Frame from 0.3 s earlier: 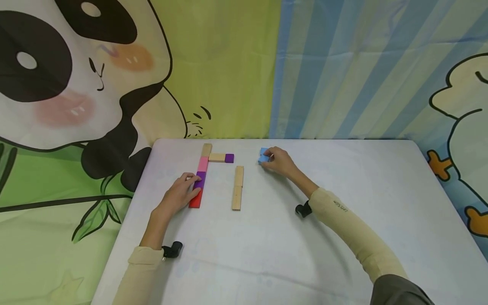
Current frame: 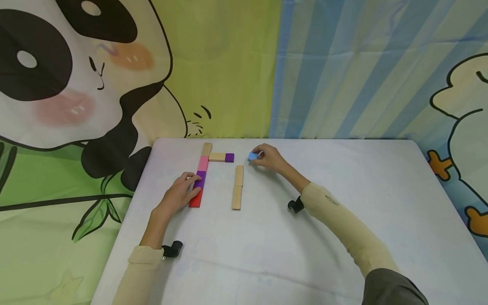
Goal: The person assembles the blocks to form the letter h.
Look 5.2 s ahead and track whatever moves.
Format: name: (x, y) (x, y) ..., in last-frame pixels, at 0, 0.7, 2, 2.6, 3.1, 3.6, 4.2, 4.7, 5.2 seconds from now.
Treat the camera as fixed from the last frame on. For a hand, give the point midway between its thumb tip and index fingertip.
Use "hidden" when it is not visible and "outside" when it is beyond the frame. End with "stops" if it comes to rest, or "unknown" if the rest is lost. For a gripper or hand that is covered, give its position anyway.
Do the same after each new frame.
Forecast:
light blue cube block: (252, 157) (239, 158) stops
light blue cube block: (265, 151) (265, 151) (265, 151) hidden hidden (265, 151) (251, 154) (242, 159) (240, 160)
right hand: (251, 158) (236, 157) (235, 157) (245, 147) (256, 145) (261, 149) (247, 155) (238, 161) (237, 162)

